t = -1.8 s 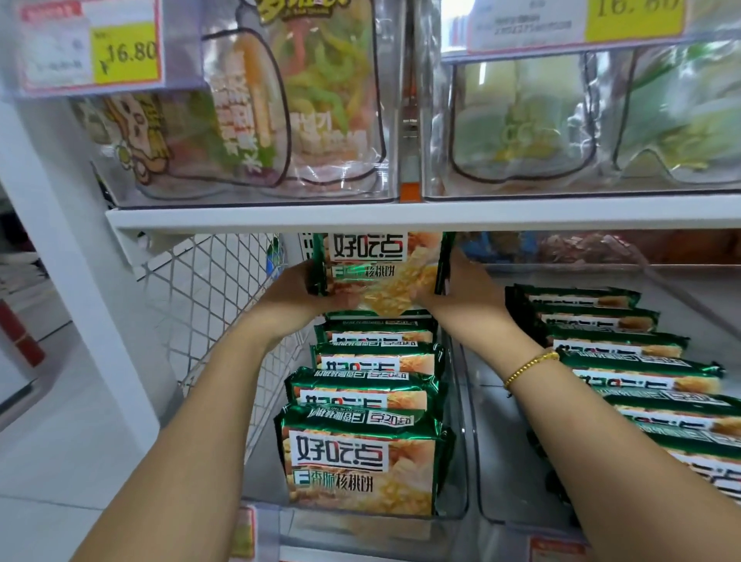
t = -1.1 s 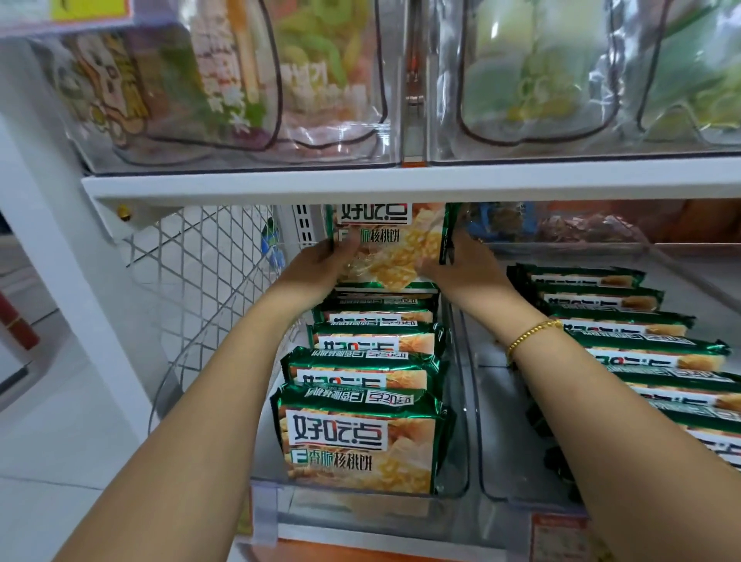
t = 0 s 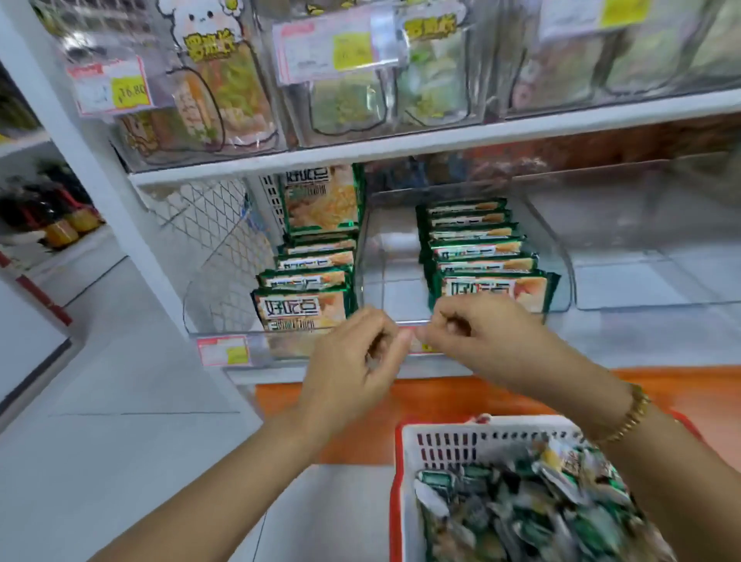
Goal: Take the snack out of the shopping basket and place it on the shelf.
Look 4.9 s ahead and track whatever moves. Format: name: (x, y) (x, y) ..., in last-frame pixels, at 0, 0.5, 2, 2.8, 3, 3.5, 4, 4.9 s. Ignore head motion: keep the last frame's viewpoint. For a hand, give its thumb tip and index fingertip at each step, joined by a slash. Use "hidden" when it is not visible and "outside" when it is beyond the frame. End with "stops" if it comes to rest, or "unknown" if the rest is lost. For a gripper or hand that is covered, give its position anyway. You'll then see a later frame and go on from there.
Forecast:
large green walnut biscuit pack: hidden hidden (475, 481) (414, 473) (417, 462) (473, 448) (541, 522) (370, 340)
large green walnut biscuit pack: hidden hidden outside outside outside (603, 531) (528, 427) (373, 274)
left hand: (406, 326)/(391, 348) outside/(452, 538) (464, 485)/(453, 476) (397, 490)/(378, 454) (395, 473)/(384, 451) (453, 470)/(442, 455) (452, 465)/(469, 454) (340, 280)/(351, 282)
right hand: (413, 325)/(445, 346) (503, 560)/(500, 553) outside/(495, 556) outside outside (625, 489)/(578, 459) (602, 398)/(561, 364) (387, 289)/(384, 277)

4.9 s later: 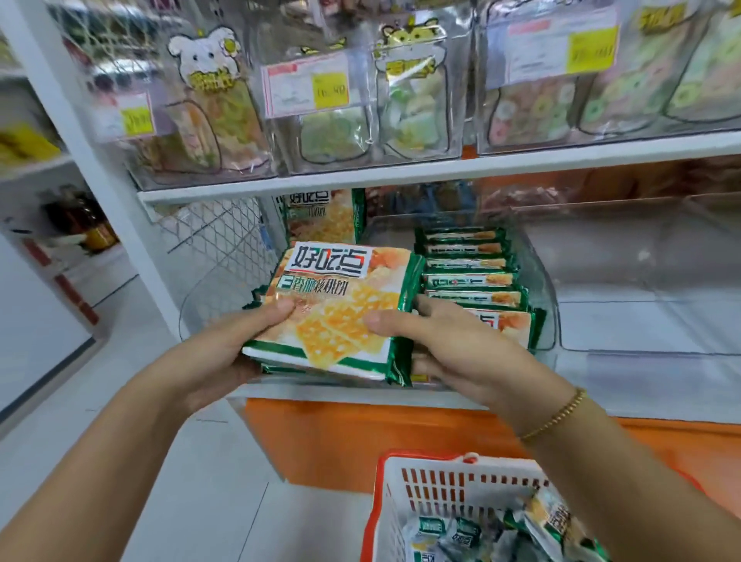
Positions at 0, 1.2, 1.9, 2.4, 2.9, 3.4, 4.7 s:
large green walnut biscuit pack: (324, 374) (340, 227) (348, 222) (344, 220) (344, 223) (339, 253) hidden
large green walnut biscuit pack: (336, 308) (299, 230) (300, 233) stops
left hand: (296, 312)/(325, 312) (289, 252)/(282, 231) (285, 229)/(270, 209) (294, 224)/(289, 219) (300, 238)/(282, 223) (381, 319)/(361, 354) (576, 537)/(548, 521)
right hand: (354, 322)/(359, 309) (316, 236)/(346, 202) (320, 257)/(338, 219) (328, 252)/(345, 204) (334, 254)/(349, 204) (452, 385)/(505, 411) (628, 523)/(612, 517)

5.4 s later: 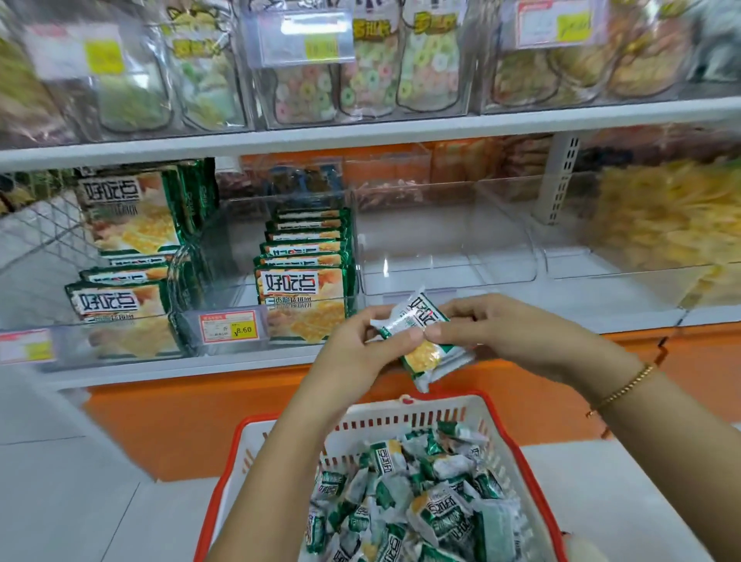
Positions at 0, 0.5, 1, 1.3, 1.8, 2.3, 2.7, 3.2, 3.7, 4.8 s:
small white-green biscuit packet: (424, 338) (421, 223) (378, 252) (377, 251) (380, 243) stops
small white-green biscuit packet: hidden hidden hidden hidden (402, 465) (395, 488) (381, 451) (406, 398) (395, 339) (377, 245)
small white-green biscuit packet: hidden hidden hidden hidden hidden hidden (428, 466) (418, 400) (397, 369) (380, 269)
left hand: (434, 330)/(411, 310) (407, 278)/(408, 276) (413, 282)/(411, 288) (405, 293)/(407, 285) (359, 351)/(352, 382) (406, 486)/(391, 494) (388, 464)/(376, 444) (402, 425)/(416, 404) (410, 365)/(378, 329) (385, 310)/(393, 292)
right hand: (415, 334)/(411, 334) (420, 230)/(431, 223) (379, 256)/(382, 234) (379, 257)/(381, 234) (406, 275)/(424, 294) (425, 453)/(437, 441) (437, 481)/(437, 457) (426, 400)/(415, 385) (415, 382)/(409, 344) (380, 267)/(398, 249)

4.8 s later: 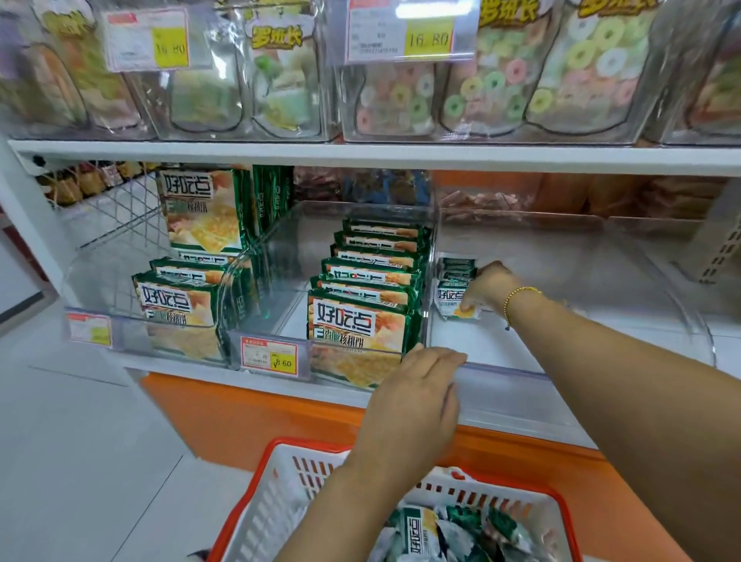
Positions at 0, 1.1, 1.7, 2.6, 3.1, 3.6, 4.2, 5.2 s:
small white-green biscuit packet: hidden outside (438, 557) (496, 289) (459, 301) (460, 303) (466, 305) (466, 305)
small white-green biscuit packet: hidden outside outside (545, 312) (464, 323) (459, 330) (465, 323) (465, 323)
small white-green biscuit packet: hidden hidden hidden hidden hidden hidden outside (415, 539)
small white-green biscuit packet: hidden hidden hidden hidden hidden hidden outside (477, 484)
left hand: (452, 386)/(466, 359) outside (464, 559)/(455, 531) (521, 315)/(512, 298) (475, 377)/(479, 350) (448, 406)/(453, 382) outside outside/(439, 523)
right hand: (455, 305)/(482, 283) outside outside (556, 337)/(503, 298) (468, 343)/(470, 307) (457, 330)/(480, 305) outside (476, 519)/(470, 482)

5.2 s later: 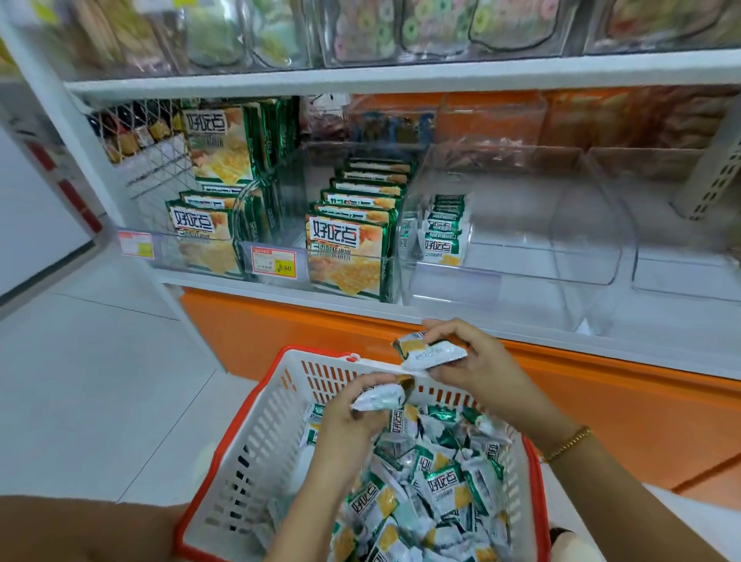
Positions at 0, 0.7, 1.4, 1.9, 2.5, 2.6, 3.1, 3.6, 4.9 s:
small white-green biscuit packet: (382, 395) (401, 398) (415, 360) (444, 169) (435, 250) (433, 249) (440, 246) stops
small white-green biscuit packet: (428, 351) (415, 348) (450, 363) (469, 180) (432, 269) (433, 270) stops
small white-green biscuit packet: hidden hidden hidden hidden hidden hidden hidden (376, 475) (389, 338)
small white-green biscuit packet: hidden hidden hidden hidden hidden hidden hidden (473, 469) (416, 355)
left hand: (386, 414)/(399, 381) (395, 391)/(401, 384) (447, 392)/(434, 348) (454, 199)/(406, 166) (419, 296)/(427, 274) (410, 304)/(417, 286) (393, 477)/(373, 458) (389, 480)/(365, 455) (434, 348)/(420, 320)
right hand: (426, 377)/(422, 349) (418, 364)/(413, 325) (458, 375)/(414, 311) (464, 201)/(463, 183) (447, 266)/(445, 245) (438, 267)/(450, 240) (440, 416)/(451, 417) (463, 479)/(469, 462) (416, 369)/(408, 297)

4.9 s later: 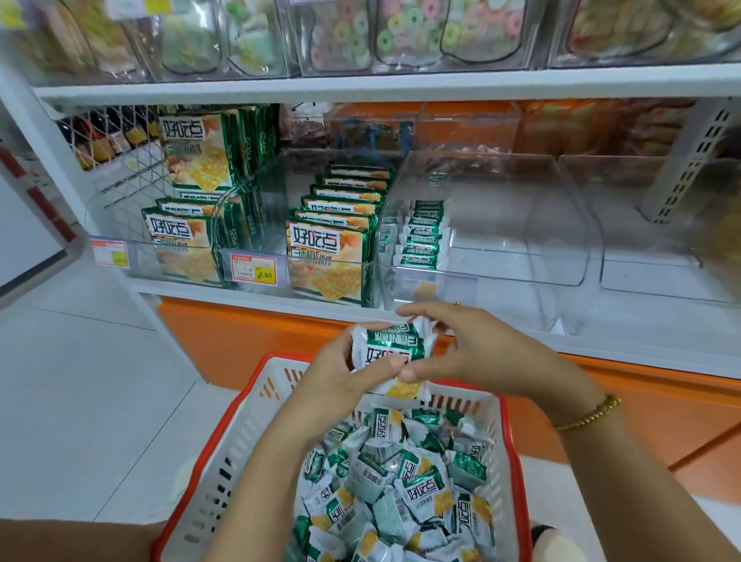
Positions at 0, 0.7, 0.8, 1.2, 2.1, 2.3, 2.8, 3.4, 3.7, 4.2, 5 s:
small white-green biscuit packet: (417, 276) (417, 276) (417, 276) (417, 276) (417, 276) (417, 276) (427, 267) (423, 272) (419, 271) (420, 271) (420, 247)
small white-green biscuit packet: (395, 359) (430, 257) (424, 264) (426, 276) (438, 254) (461, 229) (479, 257) (450, 294) (444, 303) (423, 293) (413, 275)
left hand: (412, 351)/(399, 325) (395, 285)/(398, 267) (395, 282)/(398, 266) (399, 281)/(400, 263) (412, 288)/(410, 274) (424, 265)/(418, 259) (411, 268)/(427, 276) (423, 277)/(429, 262) (431, 282)/(423, 262) (419, 273)/(436, 265) (425, 279)/(431, 247)
right hand: (395, 373)/(387, 302) (432, 264)/(434, 252) (427, 275)/(429, 268) (433, 277)/(422, 261) (437, 259)/(433, 260) (454, 231)/(456, 236) (474, 258)/(481, 248) (454, 281)/(440, 287) (447, 292)/(455, 296) (430, 288)/(442, 278) (425, 284)/(437, 279)

